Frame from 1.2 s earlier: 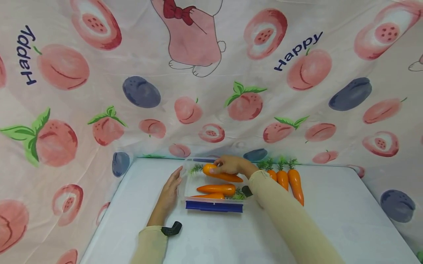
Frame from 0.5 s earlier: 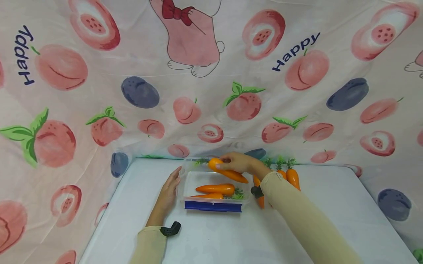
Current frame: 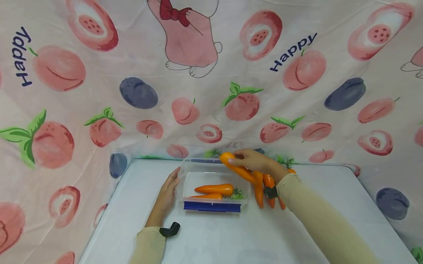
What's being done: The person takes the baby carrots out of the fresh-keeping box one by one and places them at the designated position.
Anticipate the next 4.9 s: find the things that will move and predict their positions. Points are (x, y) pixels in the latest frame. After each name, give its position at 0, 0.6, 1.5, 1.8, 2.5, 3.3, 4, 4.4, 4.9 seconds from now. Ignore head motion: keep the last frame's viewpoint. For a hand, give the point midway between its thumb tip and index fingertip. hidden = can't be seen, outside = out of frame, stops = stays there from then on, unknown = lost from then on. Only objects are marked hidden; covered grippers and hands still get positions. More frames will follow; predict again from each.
orange carrot with green top: (238, 167) (252, 167) (279, 169) (288, 171) (305, 175) (310, 182) (307, 184) (304, 185) (303, 186)
right hand: (229, 161) (244, 157) (274, 156) (283, 158) (302, 162) (310, 171) (308, 173) (306, 173) (305, 175)

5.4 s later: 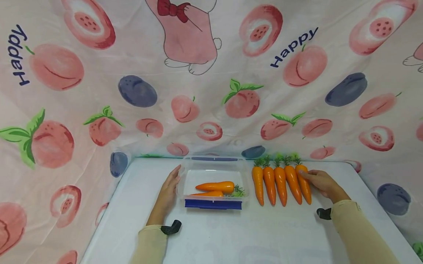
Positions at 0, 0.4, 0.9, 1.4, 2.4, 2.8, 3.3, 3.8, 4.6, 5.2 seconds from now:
right hand: (306, 172) (305, 173) (305, 174) (307, 175) (307, 172) (302, 169) (283, 164) (267, 161) (241, 162) (224, 167)

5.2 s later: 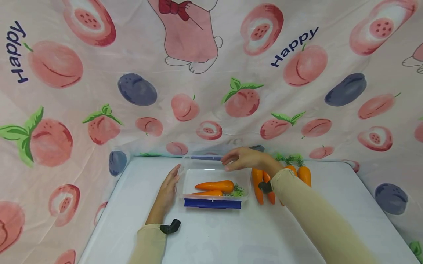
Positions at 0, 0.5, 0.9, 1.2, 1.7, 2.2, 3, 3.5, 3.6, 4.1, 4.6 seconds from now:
orange carrot with green top: (215, 186) (215, 186) (215, 186) (215, 186) (215, 186) (214, 186) (214, 183) (214, 181) (215, 180) (219, 174) (226, 166)
right hand: (224, 166) (216, 174) (214, 177) (211, 181) (212, 184) (214, 185) (217, 183) (218, 181) (219, 180) (223, 173) (232, 166)

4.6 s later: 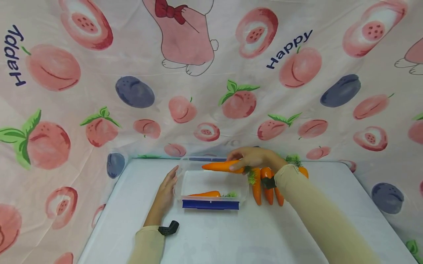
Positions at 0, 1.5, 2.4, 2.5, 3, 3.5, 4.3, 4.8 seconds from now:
orange carrot with green top: (224, 166) (257, 160) (288, 163) (292, 163) (306, 166) (318, 172) (319, 179) (318, 183)
right hand: (229, 167) (266, 154) (294, 152) (297, 152) (310, 153) (320, 155) (319, 165) (320, 170)

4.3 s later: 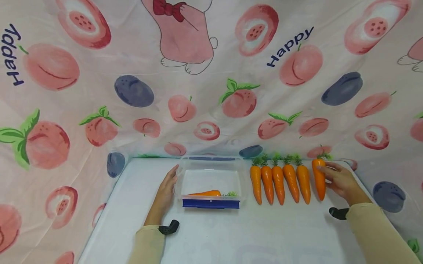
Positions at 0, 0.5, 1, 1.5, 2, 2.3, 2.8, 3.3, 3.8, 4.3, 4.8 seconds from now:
right hand: (320, 163) (321, 168) (319, 170) (316, 171) (316, 173) (316, 174) (316, 174) (321, 173) (324, 172) (313, 163) (291, 157)

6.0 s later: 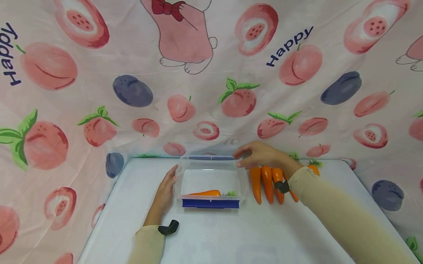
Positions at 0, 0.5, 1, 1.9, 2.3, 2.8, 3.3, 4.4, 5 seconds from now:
orange carrot with green top: (206, 194) (206, 194) (206, 194) (206, 194) (206, 194) (206, 193) (207, 193) (211, 184) (226, 175)
right hand: (236, 161) (220, 169) (207, 179) (206, 189) (207, 191) (208, 193) (210, 191) (221, 180) (236, 170)

